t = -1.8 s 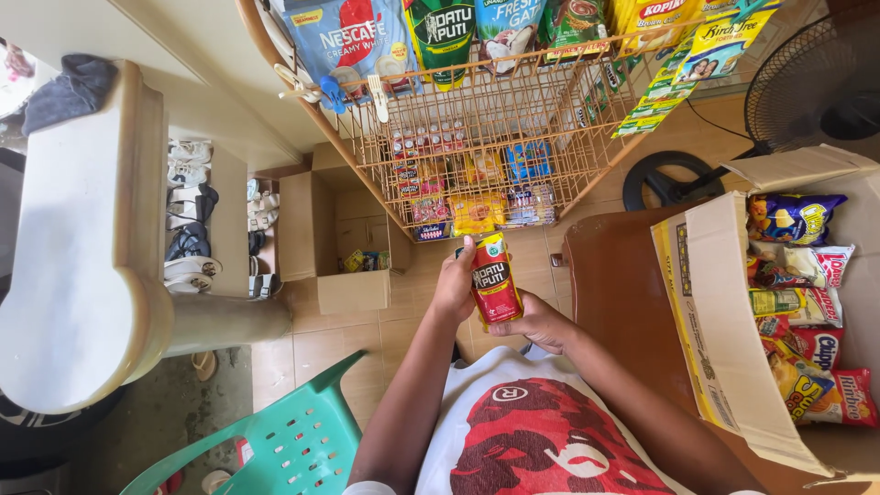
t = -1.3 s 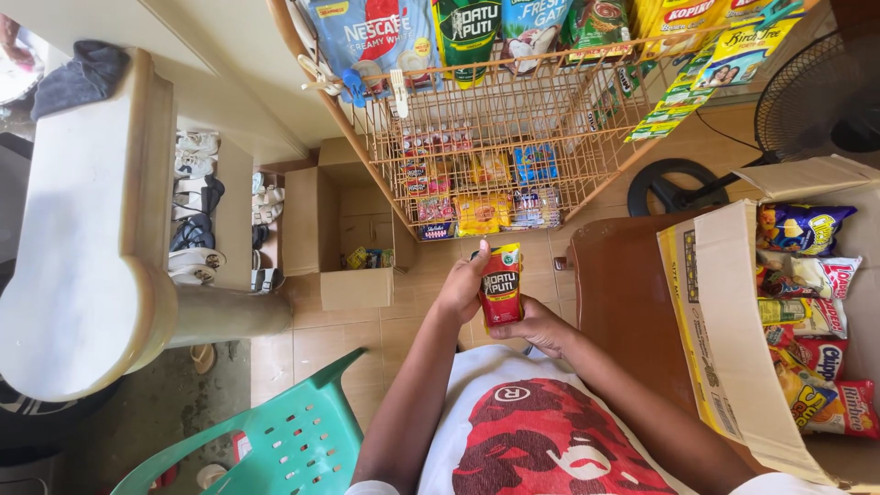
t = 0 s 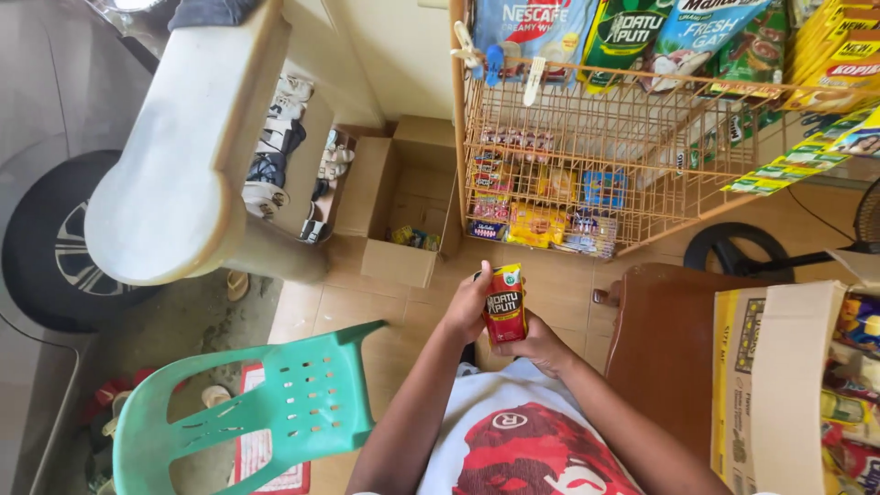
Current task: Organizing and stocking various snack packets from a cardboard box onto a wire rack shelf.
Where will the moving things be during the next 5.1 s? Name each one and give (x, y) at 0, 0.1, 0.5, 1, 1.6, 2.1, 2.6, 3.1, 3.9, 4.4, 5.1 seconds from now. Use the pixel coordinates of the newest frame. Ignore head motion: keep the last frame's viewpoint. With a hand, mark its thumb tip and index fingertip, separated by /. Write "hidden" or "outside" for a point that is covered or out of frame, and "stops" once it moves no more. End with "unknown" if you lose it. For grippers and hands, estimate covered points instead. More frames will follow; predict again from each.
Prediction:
red Datu Puti pouch: (505, 305) (517, 305) (527, 308) (511, 280) (473, 252) (471, 253) (471, 244) (482, 237) (478, 214) stops
left hand: (486, 261)/(515, 275) (496, 261)/(525, 275) (492, 276)/(519, 278) (486, 278)/(505, 280) (458, 259)/(470, 256) (461, 259)/(469, 255) (468, 240)/(475, 236) (483, 249)/(480, 235) (477, 245)/(473, 223) (472, 235)/(462, 221) (472, 238)/(464, 221)
right hand: (495, 347)/(493, 320) (506, 333)/(501, 314) (520, 331)/(514, 320) (520, 284)/(509, 283) (493, 259)/(481, 261) (486, 259)/(477, 257) (484, 248)/(481, 241) (490, 231)/(493, 222) (485, 205)/(487, 199) (482, 207)/(488, 202) (484, 213)/(489, 200)

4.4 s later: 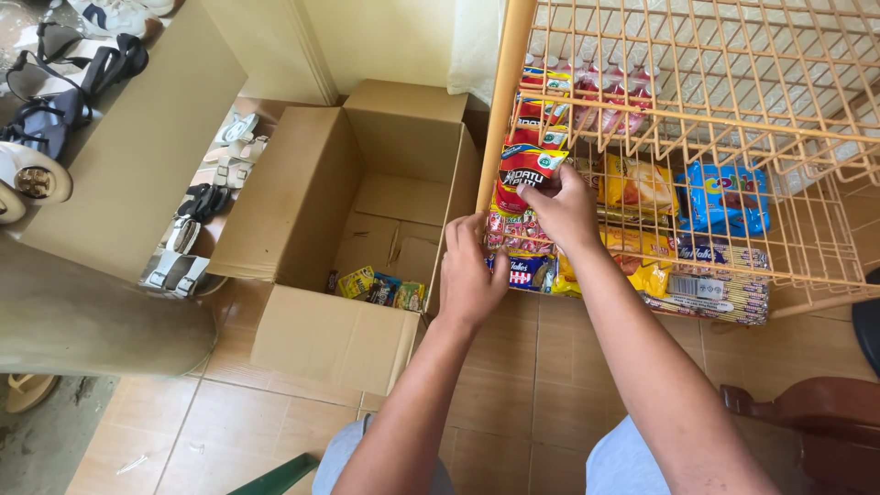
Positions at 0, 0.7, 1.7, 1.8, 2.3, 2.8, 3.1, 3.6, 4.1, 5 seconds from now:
left hand: (501, 249)/(477, 210) (501, 256)/(483, 209) (519, 248)/(504, 254) (515, 244)/(507, 262) (496, 244)/(497, 237) (506, 268)/(513, 250) (534, 293)/(523, 251) (538, 286)/(524, 248) (541, 288)/(527, 252) (805, 395)/(811, 340)
right hand: (520, 187)/(534, 177) (519, 208)/(530, 180) (560, 189)/(574, 169) (567, 189)/(575, 171) (572, 195)/(561, 188) (551, 281)/(526, 253) (552, 278)/(526, 248) (550, 273)/(529, 245) (545, 277)/(536, 246) (721, 334)/(680, 326)

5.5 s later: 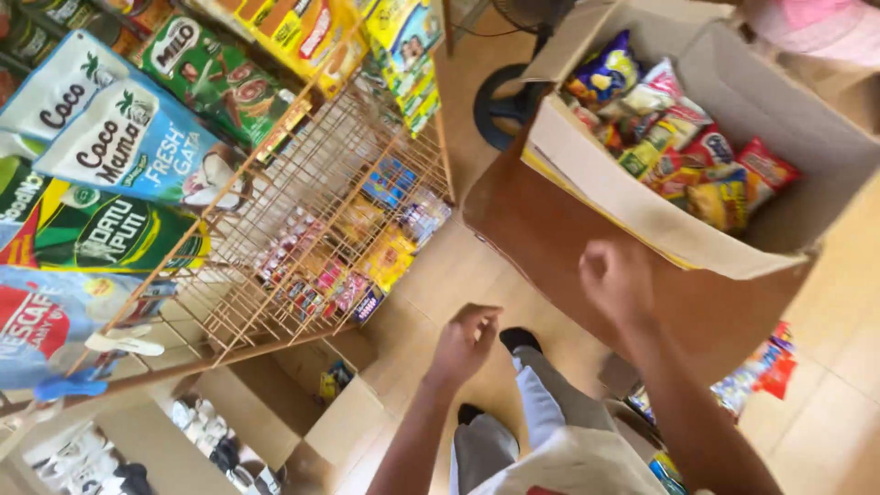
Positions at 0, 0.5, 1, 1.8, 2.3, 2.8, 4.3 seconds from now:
torn cardboard box of snacks: (681, 144) (678, 147) (594, 227) (572, 273) (454, 394) (399, 462) (337, 435)
left hand: (492, 322)/(498, 310) (571, 289)/(578, 270) (560, 306)/(553, 296) (545, 369)/(542, 370) outside outside (341, 486)/outside
right hand: (583, 260)/(591, 250) (612, 220)/(626, 217) (587, 316)/(600, 315) (599, 206)/(608, 201) (426, 353)/(428, 340) (360, 439)/(359, 429) (305, 412)/(304, 405)

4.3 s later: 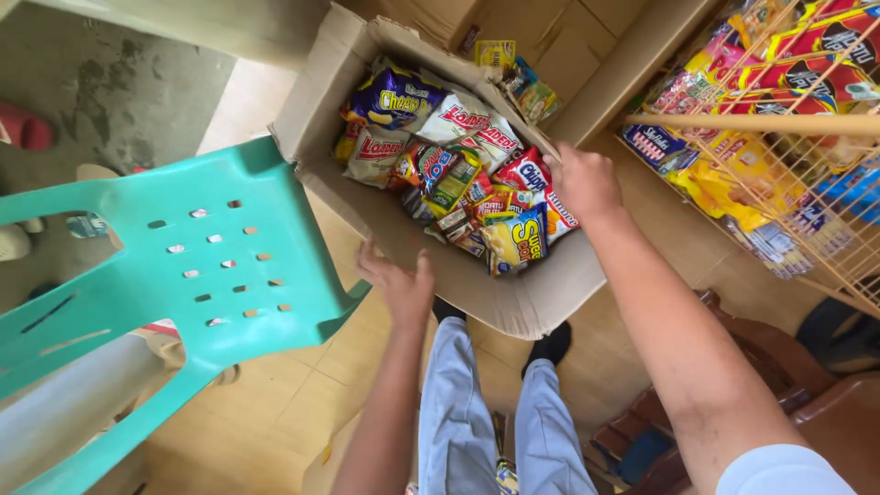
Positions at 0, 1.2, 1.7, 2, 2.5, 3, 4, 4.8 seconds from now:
torn cardboard box of snacks: (454, 179) (440, 212) stops
red Datu Puti pouch: hidden hidden hidden hidden (530, 213) (554, 297) (622, 384) (637, 296)
yellow and blue Sweet Corn packet: (516, 239) (492, 247) (515, 274) stops
left hand: (420, 263)/(384, 233) (476, 255)/(470, 247) (485, 248)/(462, 228) (478, 235)/(467, 225) (491, 242)/(478, 223) (563, 287)/(576, 279) (652, 399)/(662, 406) (685, 377)/(686, 345)
right hand: (546, 159)/(556, 151) (491, 249)/(479, 240) (511, 232)/(515, 203) (511, 219)/(514, 214) (540, 212)/(531, 201) (611, 272)/(596, 266) (740, 381)/(700, 357) (749, 332)/(723, 314)

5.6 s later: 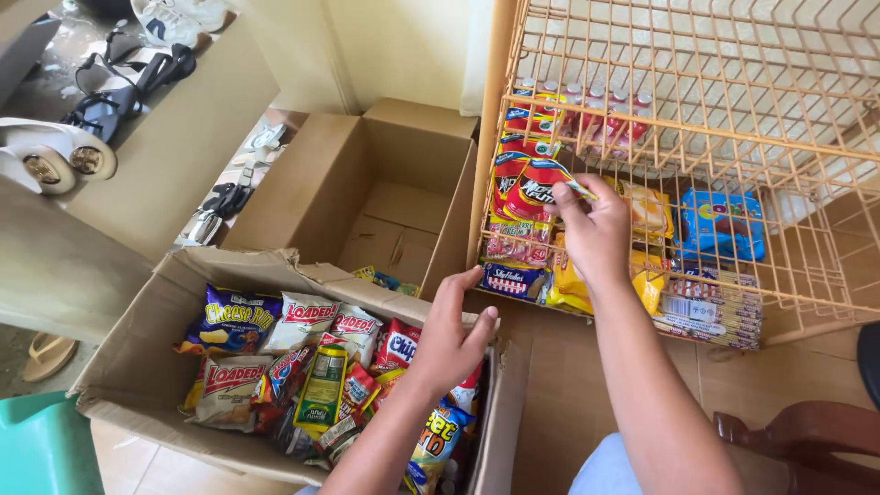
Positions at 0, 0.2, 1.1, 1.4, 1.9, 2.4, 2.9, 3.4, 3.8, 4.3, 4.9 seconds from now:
red Datu Puti pouch: (536, 191) (517, 204) (509, 202) (514, 200) (509, 211) stops
yellow and blue Sweet Corn packet: (437, 440) (437, 440) (437, 440) (437, 440) (437, 440) (422, 432) (440, 424) (426, 424) stops
left hand: (490, 307)/(474, 268) (486, 309)/(475, 268) (439, 297)/(434, 261) (432, 299)/(431, 270) (389, 371)/(395, 354) (371, 363)/(382, 347) (359, 351)/(364, 335) (366, 357)/(371, 334) (348, 347)/(361, 330) (335, 345)/(352, 327) (362, 337)/(391, 292)
right hand: (554, 187)/(552, 182) (531, 198)/(534, 190) (514, 196)/(515, 190) (520, 200)/(538, 176) (383, 348)/(383, 333) (437, 417)/(388, 392) (391, 401)/(403, 367) (410, 405)/(383, 382) (417, 416)/(393, 387) (414, 411)/(396, 389) (401, 289)/(413, 283)

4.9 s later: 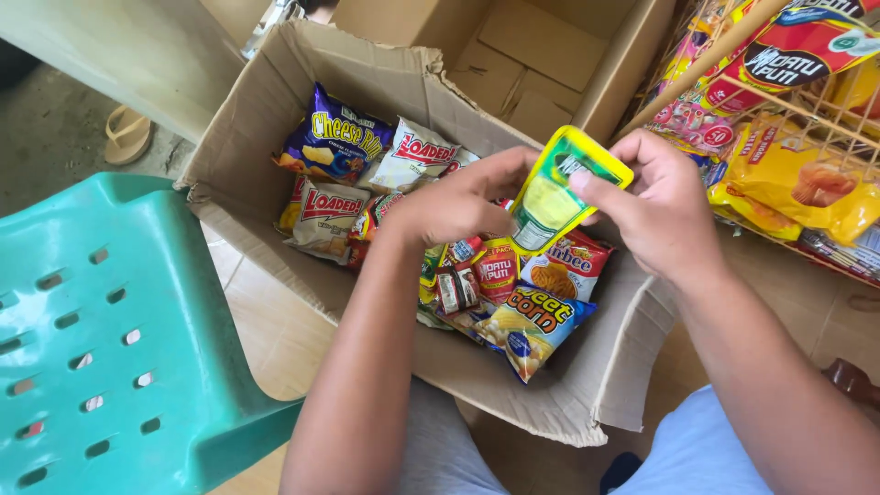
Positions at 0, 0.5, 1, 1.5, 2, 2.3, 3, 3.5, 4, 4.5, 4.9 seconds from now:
green Datu Puti pouch: (561, 190) (622, 217) outside outside outside outside outside outside outside outside outside
left hand: (507, 235)/(563, 179) (622, 256)/(653, 228) (843, 273)/(825, 246) outside outside outside outside outside outside stops
right hand: (581, 178)/(600, 171) (655, 181)/(682, 131) outside outside outside outside outside outside outside outside outside

